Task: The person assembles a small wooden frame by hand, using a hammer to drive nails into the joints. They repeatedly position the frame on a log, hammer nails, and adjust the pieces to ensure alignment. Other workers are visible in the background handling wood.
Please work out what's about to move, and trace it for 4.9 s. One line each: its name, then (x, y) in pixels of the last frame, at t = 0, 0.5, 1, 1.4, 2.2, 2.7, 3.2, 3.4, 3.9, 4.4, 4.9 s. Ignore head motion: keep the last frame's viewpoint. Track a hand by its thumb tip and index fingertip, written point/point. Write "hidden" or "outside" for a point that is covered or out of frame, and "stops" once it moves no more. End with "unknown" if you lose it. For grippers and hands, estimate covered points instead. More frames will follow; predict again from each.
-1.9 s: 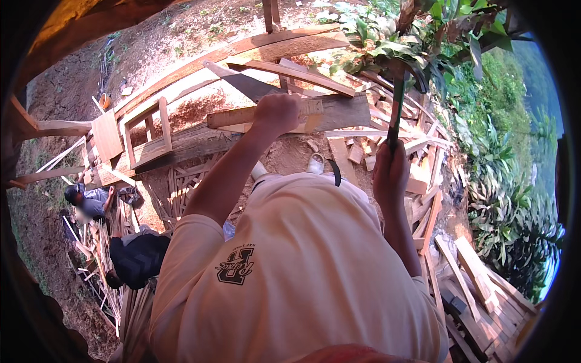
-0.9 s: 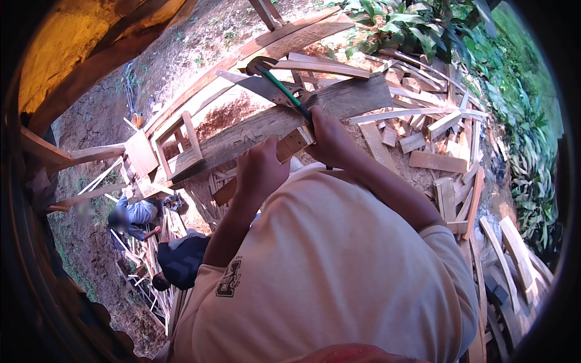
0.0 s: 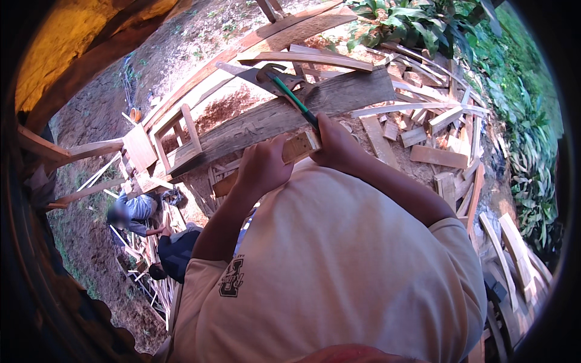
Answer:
green-handled claw hammer: (290, 94) (319, 85) (330, 56) (307, 72) (316, 72) (342, 63) (391, 89) (382, 88) (425, 101) (367, 107) (397, 77)
rectangular wooden frame: (267, 163) (275, 151) (278, 119) (272, 126) (272, 125) (283, 116) (292, 111) (290, 114) (296, 111) stops
left hand: (290, 159)/(283, 144) (296, 146)/(287, 137) (301, 116)/(291, 105) (292, 126)/(286, 116) (299, 124)/(291, 114) (308, 112)/(299, 103) (313, 101)/(308, 95) (314, 100)/(311, 98) (320, 99)/(318, 97) stops
right hand: (311, 149)/(318, 128) (319, 147)/(331, 118) (316, 99)/(333, 87) (316, 118)/(325, 104) (316, 119)/(328, 104) (328, 116)/(348, 94) (392, 125)/(398, 129) (390, 133)/(396, 134) (397, 147)/(404, 141) (380, 143)/(387, 146) (400, 134)/(404, 140)

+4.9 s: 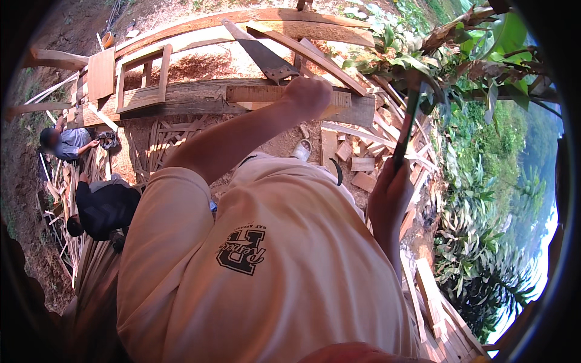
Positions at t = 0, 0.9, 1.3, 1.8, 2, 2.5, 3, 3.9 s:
green-handled claw hammer: (409, 120) (383, 127) (367, 130) (333, 104) (334, 104) (334, 104) (337, 111) (337, 111)
rectangular wooden frame: (290, 99) (290, 97) (266, 107) (186, 105) (166, 113) (155, 114) (179, 100) (270, 114)
left hand: (319, 102)/(316, 100) (319, 97)/(317, 93) (296, 102)/(291, 85) (131, 87)/(134, 99) (107, 106)/(113, 114) (98, 109)/(108, 103) (122, 87)/(132, 79) (294, 87)/(271, 79)
right hand: (390, 165)/(389, 170) (375, 157)/(375, 163) (361, 151)/(360, 158) (341, 121)/(347, 117) (344, 124)/(347, 120) (322, 117)/(333, 103) (224, 120)/(229, 92) (303, 75)/(309, 66)

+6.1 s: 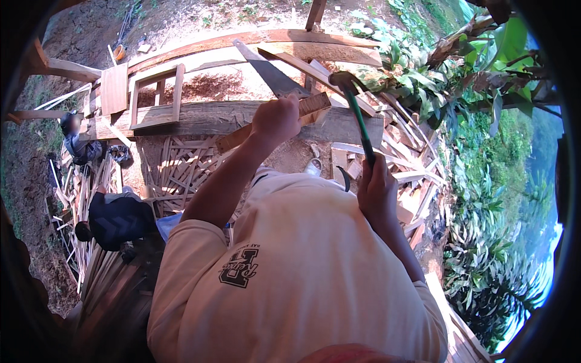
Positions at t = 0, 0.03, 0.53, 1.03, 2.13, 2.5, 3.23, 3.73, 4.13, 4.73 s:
green-handled claw hammer: (359, 120) (349, 126) (349, 125) (364, 119) (350, 124) (369, 127) (394, 122) (379, 109) (358, 134) (337, 141)
rectangular wooden frame: (276, 123) (277, 123) (275, 123) (273, 117) (270, 114) (269, 114) (264, 119) (262, 129) (274, 119) (277, 119)
left hand: (297, 119)/(288, 110) (297, 119)/(288, 111) (300, 117)/(291, 111) (294, 112)/(287, 107) (292, 114)/(284, 105) (291, 111)/(283, 103) (194, 124)/(193, 111) (186, 134)/(183, 119) (210, 131)/(207, 122) (237, 130)/(233, 126)
right hand: (365, 166)/(370, 159) (365, 167)/(370, 160) (363, 165)/(366, 163) (368, 171)/(371, 166) (361, 160)/(367, 161) (367, 170)/(371, 167) (378, 157)/(377, 165) (366, 146)/(363, 150) (359, 176)/(354, 179) (347, 188)/(348, 188)

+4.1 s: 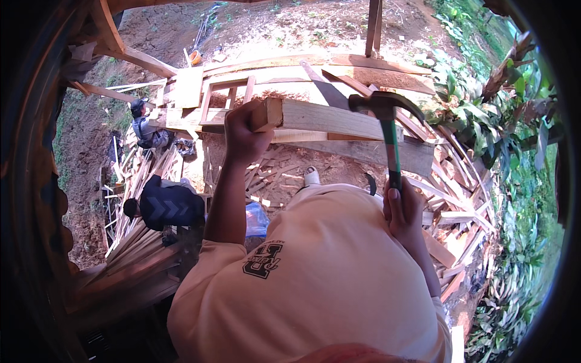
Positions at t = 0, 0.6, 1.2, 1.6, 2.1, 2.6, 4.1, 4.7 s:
green-handled claw hammer: (391, 143) (373, 148) (439, 143) (440, 148) (409, 151) (368, 133) (343, 138) (345, 134)
rectangular wooden frame: (322, 125) (324, 124) (300, 107) (285, 109) (259, 117) (246, 112) (204, 102) (198, 115)
left hand: (267, 126)/(265, 118) (289, 128)/(286, 124) (244, 110)/(239, 112) (245, 120)/(241, 124) (238, 135)/(237, 139) (225, 133)/(223, 136) (186, 103)/(187, 104) (219, 91)/(207, 84)
right hand: (392, 187)/(389, 191) (380, 198)/(382, 199) (419, 178)/(416, 185) (424, 175)/(422, 184) (398, 165)/(398, 176) (361, 150)/(361, 160) (338, 154)/(340, 164) (341, 149)/(343, 157)

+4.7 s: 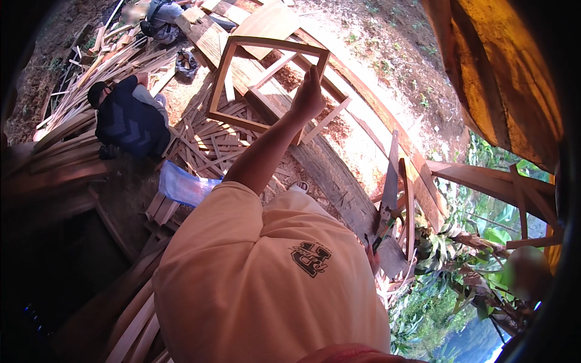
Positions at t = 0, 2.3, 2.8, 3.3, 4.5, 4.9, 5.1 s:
green-handled claw hammer: (380, 236) hidden hidden (377, 237) (370, 245) (377, 260) (376, 273)
rectangular wooden frame: (268, 89) (299, 92) (302, 91) (301, 94) (316, 112) (366, 172) (374, 194)
left hand: (318, 90)/(312, 68) (333, 121)/(336, 108) (339, 118)/(329, 105) (313, 124)/(302, 111) (281, 109)/(266, 108) (338, 157)/(324, 148) (350, 175)/(340, 163)

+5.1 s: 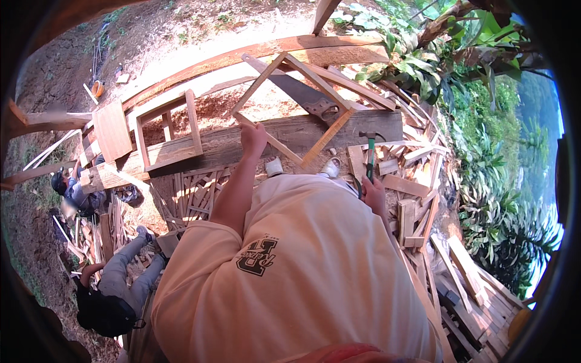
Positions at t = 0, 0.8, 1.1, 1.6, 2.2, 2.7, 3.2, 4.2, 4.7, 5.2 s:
green-handled claw hammer: (370, 158) (392, 166) (387, 159) (402, 163) (392, 163) (394, 170) (400, 167) (351, 95) (330, 19) (322, 60)
rectangular wooden frame: (293, 109) (340, 129) (345, 129) (345, 134) (343, 133) (344, 131) (351, 129) (239, 115) (257, 117) (268, 124)
left hand: (258, 123)/(244, 127) (309, 140)/(292, 141) (311, 115)/(301, 100) (309, 115)/(307, 99) (308, 115)/(307, 100) (309, 115)/(306, 101) (323, 124)/(313, 123) (212, 167)/(217, 167) (224, 161)/(225, 166) (234, 169)/(231, 172)
right hand: (364, 175)/(364, 185) (386, 183)/(384, 189) (381, 174)/(380, 179) (394, 180)/(395, 183) (383, 179)/(385, 181) (384, 187)/(386, 187) (392, 185)/(391, 190) (353, 121)/(360, 128) (347, 50)/(348, 52) (342, 78)/(348, 80)

